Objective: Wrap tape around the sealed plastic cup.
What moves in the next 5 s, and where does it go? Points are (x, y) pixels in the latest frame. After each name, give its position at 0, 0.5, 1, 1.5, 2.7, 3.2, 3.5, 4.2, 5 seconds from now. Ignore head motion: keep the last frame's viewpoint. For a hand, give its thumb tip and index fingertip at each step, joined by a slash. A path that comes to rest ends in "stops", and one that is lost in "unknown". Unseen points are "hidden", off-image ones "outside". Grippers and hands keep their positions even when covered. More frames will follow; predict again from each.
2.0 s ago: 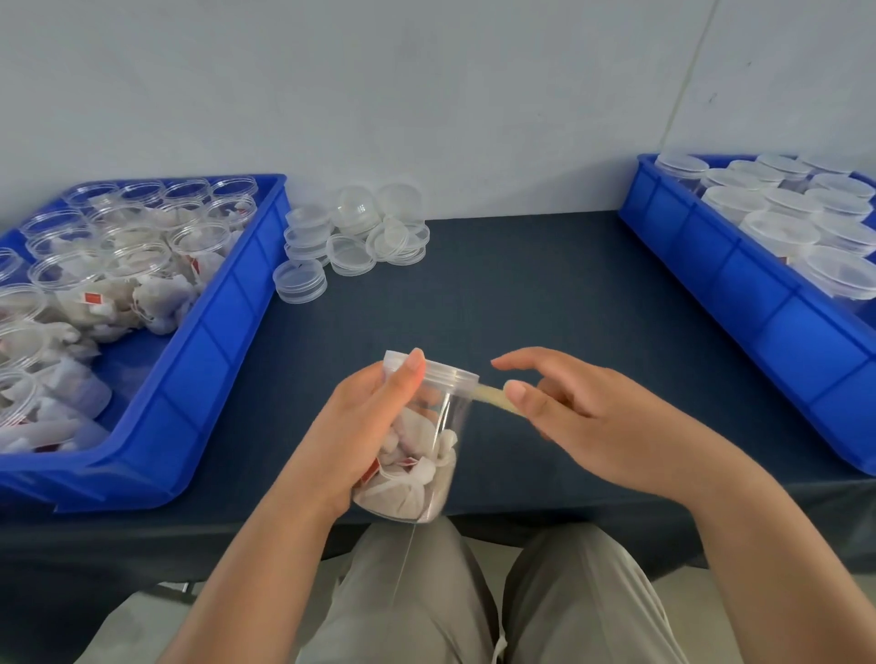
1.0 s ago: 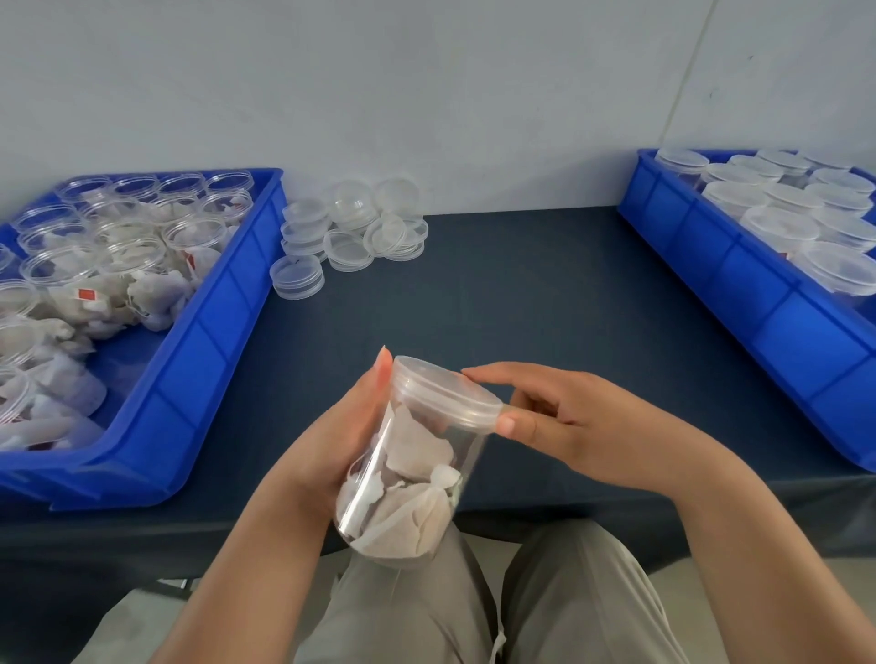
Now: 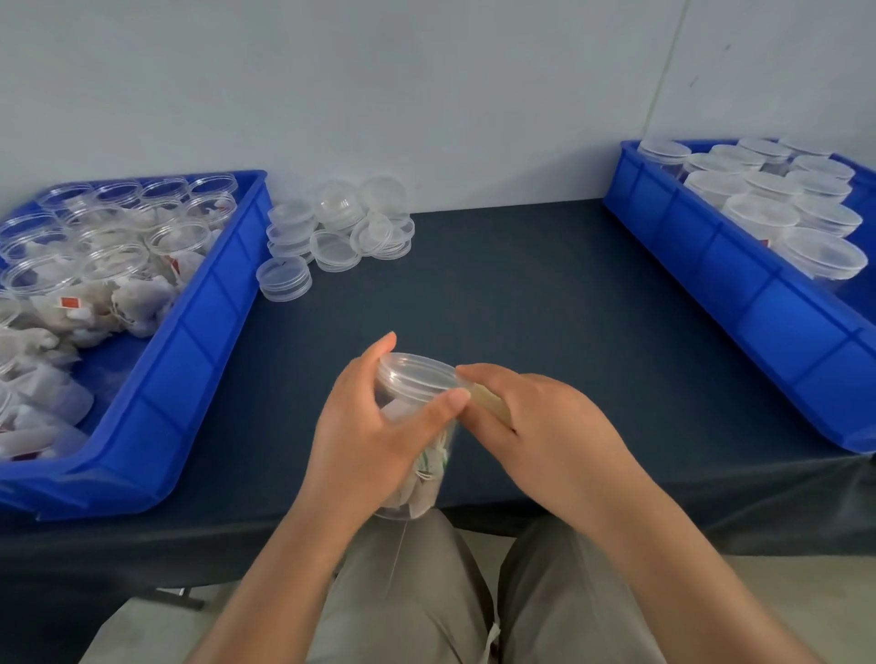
sealed clear plastic cup of tea bags: (415, 435) (410, 428) (378, 437) (394, 458) (386, 440) (406, 424) (414, 425) (401, 448) (417, 461)
yellowish tape roll: (498, 409) (488, 408) (497, 381) (500, 388) (496, 391) (516, 390) (521, 384) (542, 374) (543, 378)
left hand: (460, 396)/(394, 323) (463, 397)/(401, 316) (393, 369)/(380, 326) (391, 374)/(408, 340) (431, 410)/(385, 334) (462, 429)/(413, 361) (463, 437)/(416, 378) (431, 406)/(388, 357) (406, 374)/(390, 346)
right hand: (457, 396)/(456, 363) (445, 410)/(450, 352) (481, 390)/(462, 361) (468, 387)/(456, 383) (470, 409)/(451, 417) (470, 391)/(451, 405) (483, 401)/(463, 391) (492, 393)/(487, 341) (437, 377)/(404, 350)

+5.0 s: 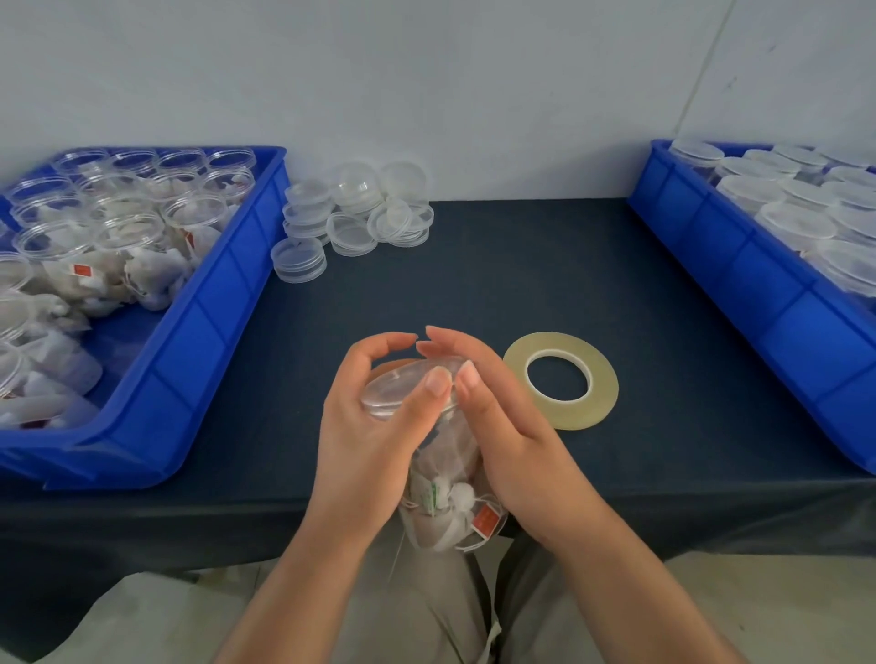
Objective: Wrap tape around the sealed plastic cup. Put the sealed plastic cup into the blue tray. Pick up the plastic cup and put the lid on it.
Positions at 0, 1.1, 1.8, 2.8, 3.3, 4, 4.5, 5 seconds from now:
sealed clear plastic cup of tea bags: (438, 456) (453, 433) (837, 207) outside outside outside hidden hidden
left hand: (436, 367)/(416, 336) (381, 348)/(433, 309) (388, 351)/(435, 346) (450, 410)/(459, 401) (460, 415)/(472, 405) (450, 408)/(468, 418) (377, 364)/(372, 409) (160, 250)/(182, 222)
right hand: (464, 371)/(429, 340) (456, 431)/(457, 310) (813, 184)/(848, 104) outside (858, 240)/outside (556, 273)/(578, 291) (421, 396)/(453, 418) (416, 402)/(449, 421)

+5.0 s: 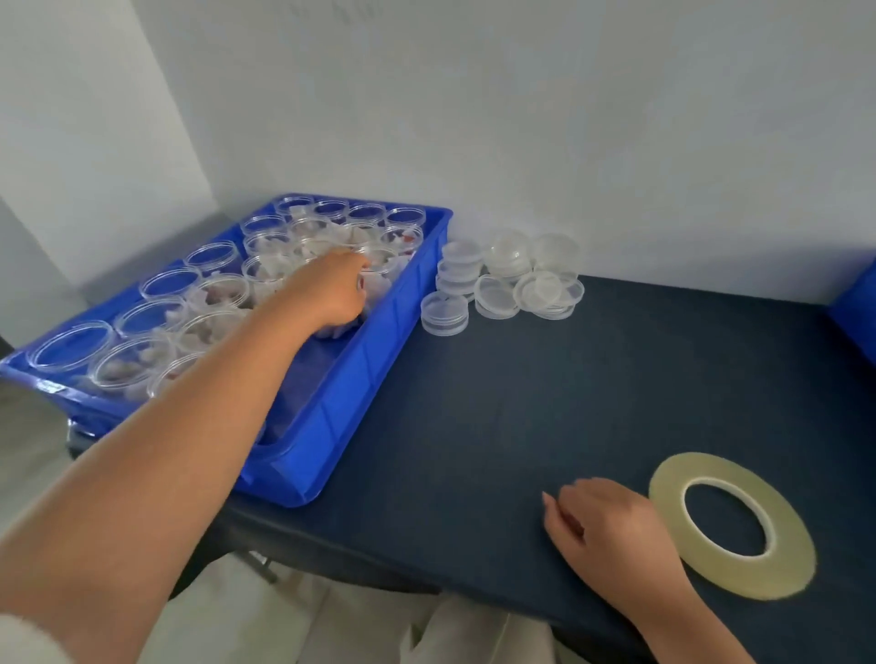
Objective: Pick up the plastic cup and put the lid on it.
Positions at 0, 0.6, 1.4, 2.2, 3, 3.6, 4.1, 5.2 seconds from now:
clear plastic cup of tea bags with white label: (372, 279) (377, 224) (592, 451) (585, 449) (585, 446) (587, 459) (597, 460) (596, 469)
clear round plastic lid: (497, 294) (497, 294) (497, 294) (497, 294) (507, 269) (585, 419) (604, 413) (613, 433)
left hand: (344, 292)/(365, 270) (368, 237)/(361, 237) (592, 495)/(560, 470) (489, 287)/(477, 306) (496, 253)/(506, 260) (637, 453)/(628, 383) (670, 454)/(615, 421) (686, 440)/(601, 412)
right hand: (550, 498)/(586, 533) (550, 497)/(586, 530) (551, 489)/(606, 424) (537, 497)/(604, 415) (540, 488)/(611, 414) (540, 487)/(613, 416) (564, 484)/(575, 443) (552, 485)/(578, 446)

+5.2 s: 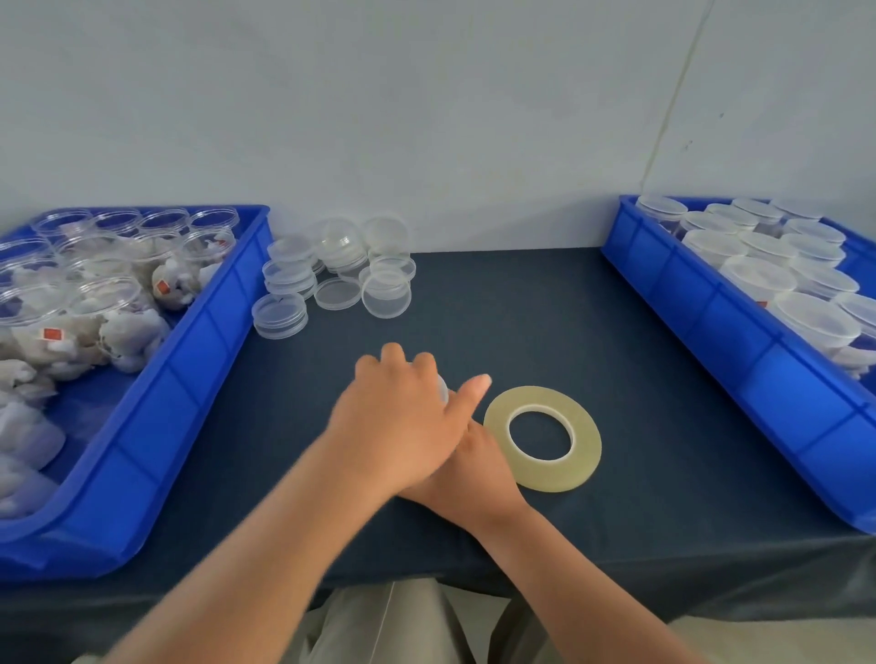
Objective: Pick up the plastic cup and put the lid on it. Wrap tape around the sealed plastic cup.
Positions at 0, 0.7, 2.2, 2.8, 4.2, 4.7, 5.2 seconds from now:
yellowish tape roll: (541, 437) (541, 437) (541, 437) (541, 437) (508, 506) (534, 470) (542, 433)
clear plastic cup of tea bags with white label: (427, 427) (420, 426) (422, 425) (412, 456) (402, 445) stops
clear round plastic lid: (430, 390) (421, 390) (423, 393) (416, 415) (402, 411) stops
left hand: (478, 379)/(421, 374) (465, 398)/(455, 353) (454, 395)/(441, 376) (451, 444)/(462, 408) (474, 492)/(473, 490) (432, 470)/(441, 473) (408, 455)/(368, 413)
right hand: (390, 454)/(411, 411) (378, 461)/(419, 399) (386, 454)/(422, 409) (455, 486)/(477, 396) (502, 532)/(497, 460) (503, 491)/(485, 488) (516, 460)/(505, 474)

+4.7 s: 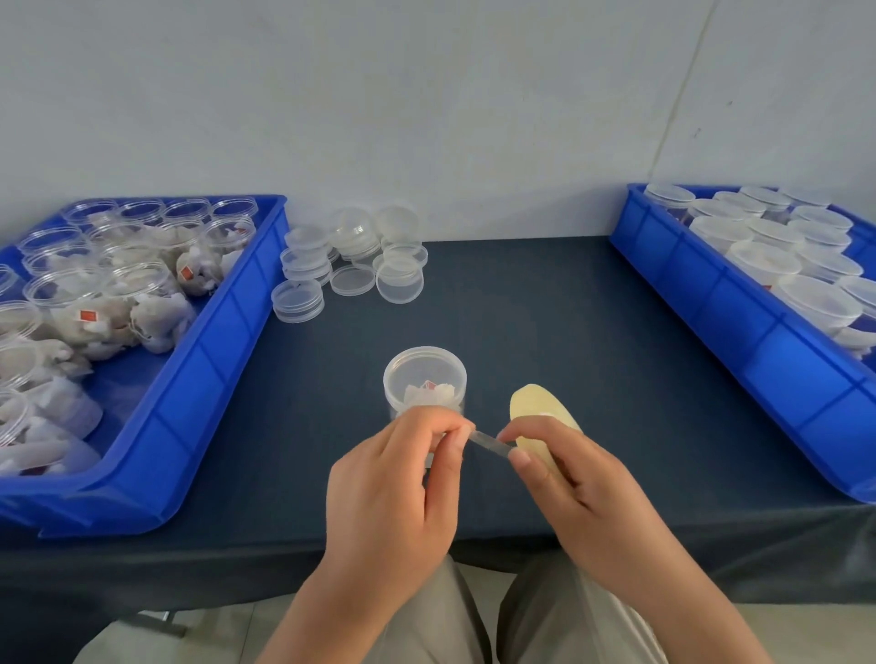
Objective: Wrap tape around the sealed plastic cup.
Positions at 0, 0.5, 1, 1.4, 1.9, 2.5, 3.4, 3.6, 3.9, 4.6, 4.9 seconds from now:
yellowish tape roll: (546, 433) (552, 401) (538, 417) (521, 410) (520, 408) (533, 403) (512, 393) (498, 395) (494, 395) (489, 408) (500, 401)
clear plastic cup of tea bags with white label: (426, 400) (426, 400) (438, 443) (435, 438) (443, 441) (445, 441) (429, 435) (426, 435) (424, 439) (422, 439) (415, 433)
clear round plastic lid: (424, 376) (424, 376) (443, 389) (437, 383) (448, 387) (450, 387) (442, 382) (441, 383) (433, 383) (430, 390) (427, 382)
left hand: (453, 427)/(461, 433) (429, 420)/(390, 383) (460, 409)/(418, 348) (439, 383)/(429, 371) (484, 408)/(439, 370) (468, 398)/(440, 368) (448, 387)/(436, 359) (435, 383)/(437, 366) (397, 376)/(420, 360) (418, 375)/(418, 370) (396, 358)/(414, 361)
right hand: (518, 449)/(500, 449) (529, 423)/(519, 438) (513, 424)/(517, 443) (487, 410)/(506, 431) (488, 407)/(504, 431) (488, 404)/(510, 429) (472, 395)/(470, 384) (461, 399)/(453, 366) (448, 397)/(451, 372) (434, 435)/(450, 366) (477, 408)/(473, 368)

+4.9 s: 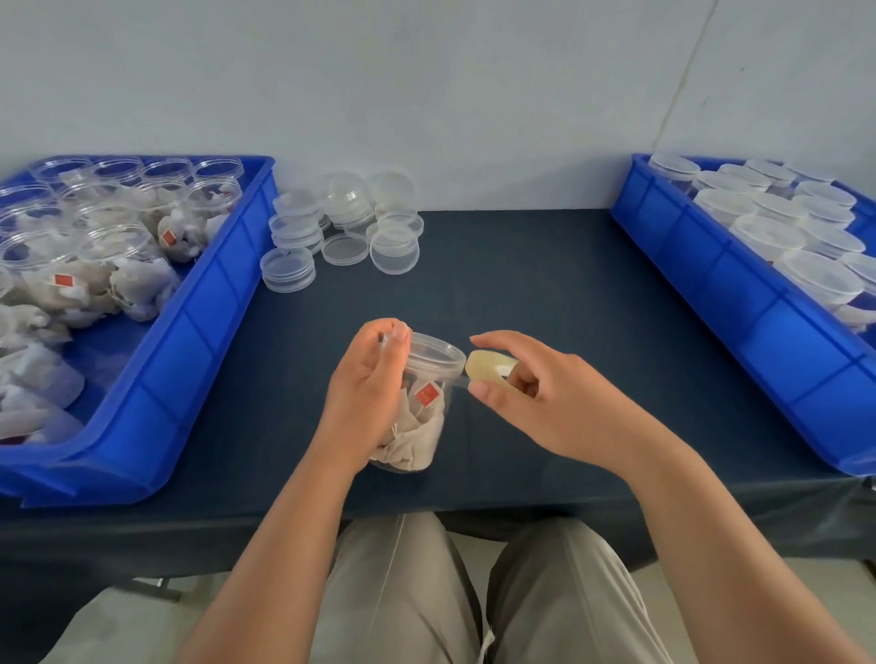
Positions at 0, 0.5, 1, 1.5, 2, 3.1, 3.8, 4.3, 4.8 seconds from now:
yellowish tape roll: (501, 372) (479, 365) (484, 377) (494, 385) (484, 367) (493, 403) (494, 421) (492, 408) (492, 411)
clear plastic cup of tea bags with white label: (413, 404) (404, 406) (412, 395) (402, 391) (407, 401) (431, 427) (394, 463) (397, 482) (409, 456)
clear round plastic lid: (426, 352) (418, 356) (425, 352) (421, 348) (422, 349) (430, 379) (409, 395) stops
left hand: (392, 327)/(411, 331) (389, 322)/(415, 335) (421, 353)/(418, 335) (416, 340)/(419, 340) (399, 316)/(432, 351) (478, 451)/(411, 335) (431, 405)/(410, 355) (397, 391)/(413, 360) (456, 433)/(405, 335)
right hand: (476, 379)/(472, 339) (442, 377)/(442, 337) (437, 383)/(450, 347) (465, 391)/(466, 346) (457, 373)/(450, 330) (427, 410)/(443, 349) (470, 425)/(458, 369) (454, 414)/(448, 388) (441, 428)/(457, 395)

